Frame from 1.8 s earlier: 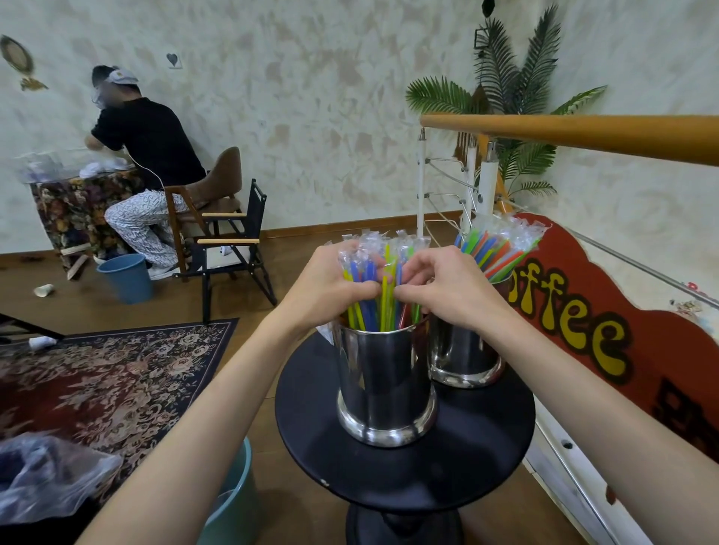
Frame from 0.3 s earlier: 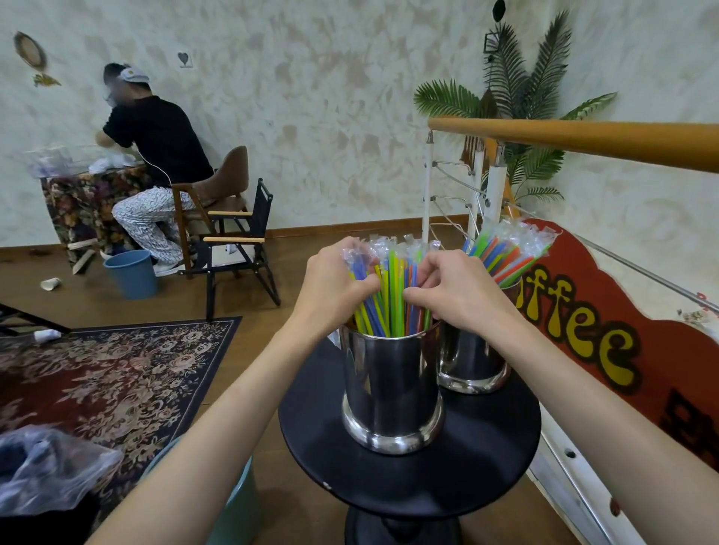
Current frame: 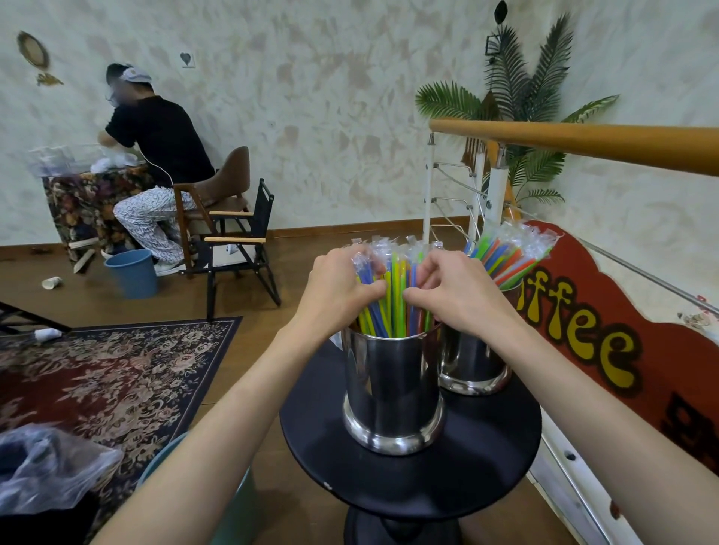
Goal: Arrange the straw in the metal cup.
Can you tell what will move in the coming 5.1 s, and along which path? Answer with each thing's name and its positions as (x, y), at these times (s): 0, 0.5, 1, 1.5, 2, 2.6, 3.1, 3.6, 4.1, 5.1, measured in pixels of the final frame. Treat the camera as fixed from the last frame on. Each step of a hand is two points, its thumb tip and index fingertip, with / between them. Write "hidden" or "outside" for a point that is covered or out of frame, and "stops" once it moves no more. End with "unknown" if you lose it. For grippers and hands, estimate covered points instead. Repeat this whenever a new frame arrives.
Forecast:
yellow and blue straw pair: hidden hidden hidden hidden hidden (402, 285) (408, 273) (401, 262) (409, 242) (375, 286)
left hand: (382, 280)/(379, 274) (377, 280)/(382, 277) (380, 278)/(387, 271) (378, 284)/(384, 282) (382, 284)/(388, 261) (391, 264)/(380, 226) (387, 276)/(391, 253) (411, 278)/(392, 293) (385, 239)/(396, 273) (388, 236)/(364, 193)
right hand: (405, 291)/(416, 284) (392, 287)/(407, 289) (395, 286)/(408, 288) (389, 293)/(403, 289) (387, 295)/(402, 294) (394, 269)/(407, 271) (398, 254)/(402, 259) (397, 228)/(423, 216) (417, 240)/(407, 225) (373, 320)/(392, 324)

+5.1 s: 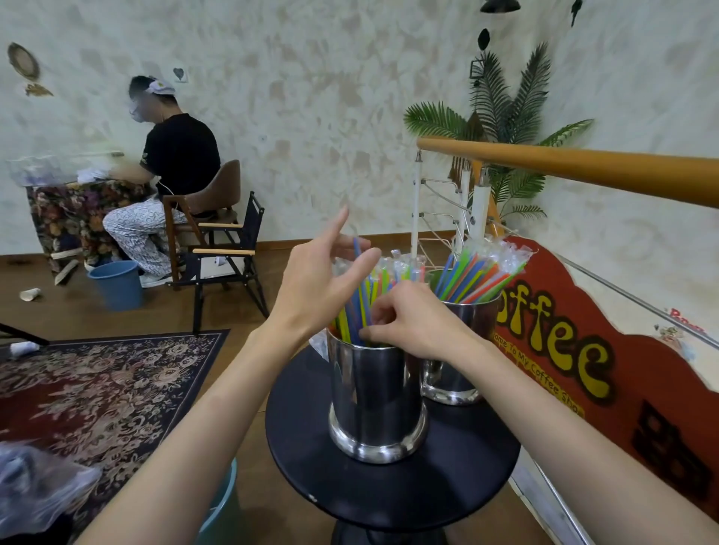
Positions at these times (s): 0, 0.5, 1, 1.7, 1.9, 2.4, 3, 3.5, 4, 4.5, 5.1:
yellow wrapped straw: hidden hidden hidden hidden hidden (384, 312) (383, 311) (388, 298) (406, 257) (397, 216) (364, 298)
left hand: (372, 251)/(350, 210) (377, 290)/(378, 263) (406, 305)/(380, 287) (404, 300)/(386, 300) (405, 299)/(383, 295) (383, 286)/(371, 293) (385, 271)/(371, 276) (369, 272)/(354, 250) (370, 286)/(373, 271) (364, 279)/(371, 246) (370, 272)/(364, 234)
right hand: (358, 331)/(376, 336) (412, 289)/(437, 268) (401, 317)/(411, 298) (392, 320)/(394, 307) (383, 323)/(387, 301) (382, 316)/(386, 300) (382, 312)/(392, 293) (394, 300)/(378, 282) (423, 235)/(411, 210) (378, 255)/(387, 274) (362, 325)/(376, 328)

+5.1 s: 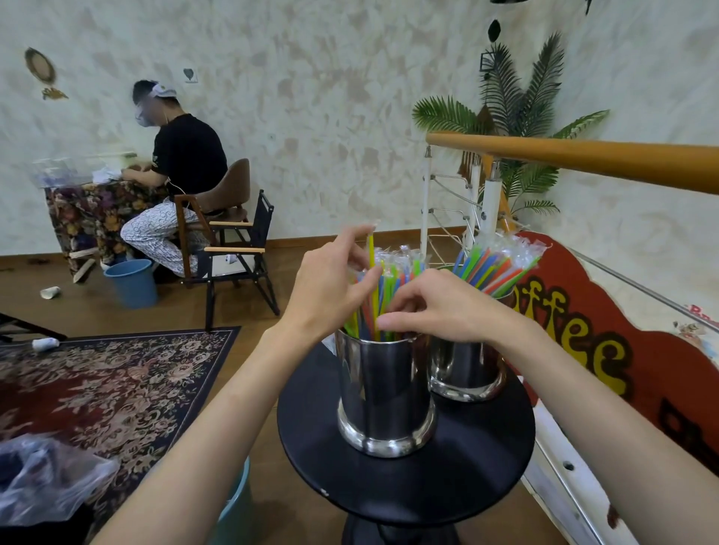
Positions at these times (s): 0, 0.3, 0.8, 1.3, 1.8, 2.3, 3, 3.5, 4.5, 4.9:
yellow wrapped straw: (374, 294) (365, 307) hidden hidden hidden hidden hidden hidden hidden hidden
left hand: (380, 268)/(374, 230) (375, 287)/(380, 242) (398, 295)/(381, 278) (382, 284)/(386, 269) (410, 278)/(398, 277) (400, 278)/(393, 279) (392, 275)/(385, 250) (384, 272)/(385, 265) (407, 291)/(382, 275) (385, 285)/(388, 281)
right hand: (373, 321)/(387, 324) (379, 340)/(396, 334) (423, 305)/(450, 307) (408, 294)/(426, 292) (405, 299)/(409, 299) (409, 301)/(402, 291) (398, 295)/(407, 288) (398, 307)/(401, 290) (402, 308)/(417, 318) (396, 310)/(418, 319)

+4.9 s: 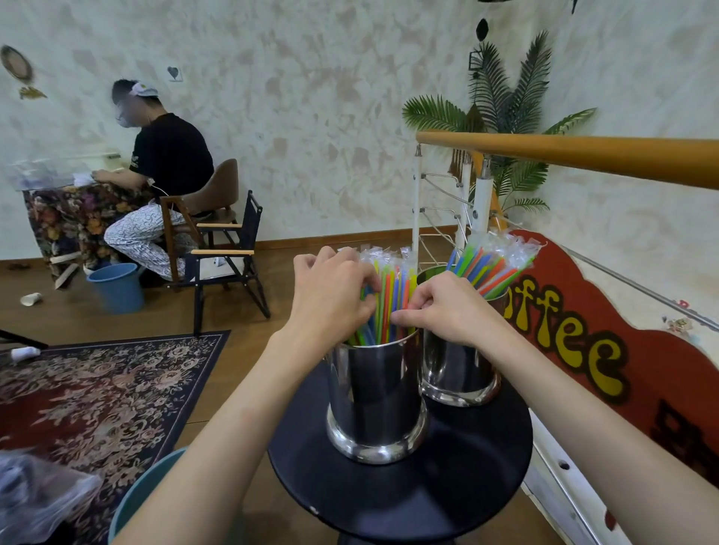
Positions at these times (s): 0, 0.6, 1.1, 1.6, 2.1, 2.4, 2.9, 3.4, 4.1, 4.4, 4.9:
small bunch of red and yellow straws: hidden hidden hidden hidden hidden hidden hidden (399, 301) (394, 295) (397, 284) (381, 275)
left hand: (375, 288)/(378, 283) (395, 290)/(371, 291) (385, 293)/(370, 293) (382, 281)/(379, 287) (398, 283)/(367, 287) (390, 286)/(373, 287) (395, 287)/(376, 284) (392, 296)/(372, 295) (392, 287)/(366, 285) (373, 291)/(376, 225) (395, 288)/(377, 305)
right hand: (387, 314)/(410, 323) (387, 317)/(405, 324) (384, 314)/(403, 322) (375, 314)/(389, 321) (392, 313)/(408, 322) (397, 311)/(417, 318) (393, 312)/(410, 322) (393, 310)/(409, 322) (384, 300)/(408, 308) (387, 277)/(393, 277) (377, 263)/(395, 255)

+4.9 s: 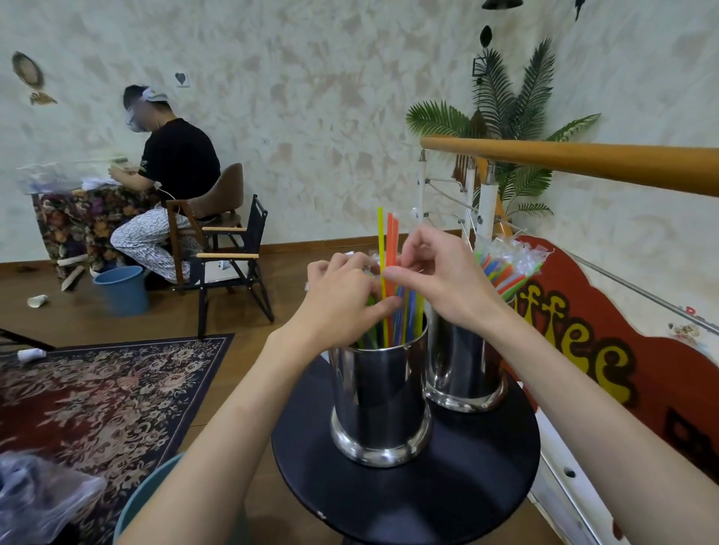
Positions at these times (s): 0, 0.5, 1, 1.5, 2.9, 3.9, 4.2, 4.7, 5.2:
small bunch of red and yellow straws: (389, 281) (388, 269) (399, 237) (392, 238) (370, 318) hidden hidden hidden hidden
left hand: (403, 294)/(385, 311) (397, 274)/(381, 296) (370, 282)/(383, 280) (348, 273)/(363, 266) (396, 303)/(378, 282) (395, 295)/(377, 284) (383, 289)/(374, 264) (372, 283)/(383, 275) (402, 297)/(382, 291)
right hand: (385, 269)/(403, 262) (395, 269)/(375, 253) (415, 221)/(407, 209) (380, 246)/(385, 257) (400, 298)/(416, 303) (390, 305)/(398, 306) (395, 305)/(403, 308) (399, 314)/(427, 304) (397, 310)/(408, 300)

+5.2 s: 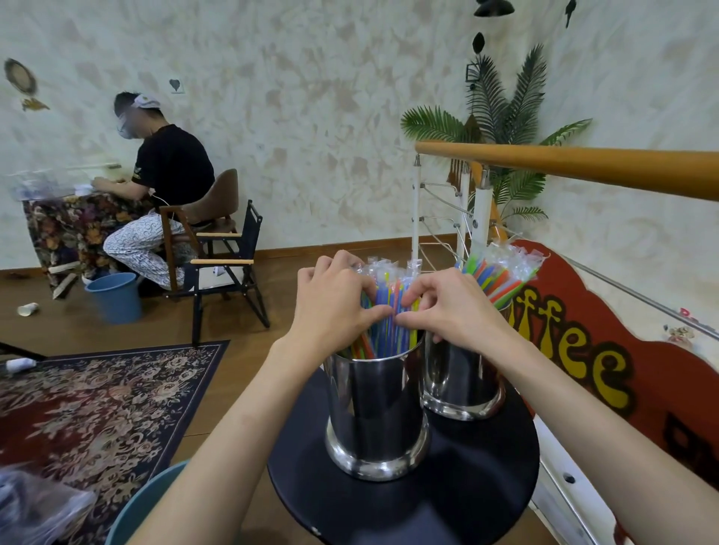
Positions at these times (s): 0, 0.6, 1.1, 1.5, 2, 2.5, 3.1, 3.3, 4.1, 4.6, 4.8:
bunch of colorful wrapped straws: (384, 311) (378, 311) (378, 311) (376, 312) (374, 311) (369, 311) (368, 317) (364, 313) (362, 317) (374, 314) (374, 311)
small bunch of blue straws: hidden (384, 319) (389, 319) (396, 319) (394, 316) (398, 295) (377, 312) (368, 295) (366, 291) (387, 237) (396, 210)
left hand: (397, 303)/(377, 298) (381, 303)/(379, 299) (396, 306)/(379, 309) (394, 304)/(378, 304) (372, 305)/(372, 232) (368, 278)/(363, 279) (386, 266)/(379, 278) (365, 231)/(364, 249) (363, 227)/(368, 253) (355, 276)/(367, 258) (358, 269)/(368, 253)
right hand: (392, 317)/(403, 307) (376, 320)/(389, 317) (374, 326)/(388, 324) (382, 322)/(390, 322) (382, 311)/(399, 321) (392, 271)/(398, 277) (368, 306)/(369, 306) (370, 320)/(383, 297) (377, 320)/(353, 313) (387, 236)/(379, 223) (373, 225)/(372, 223)

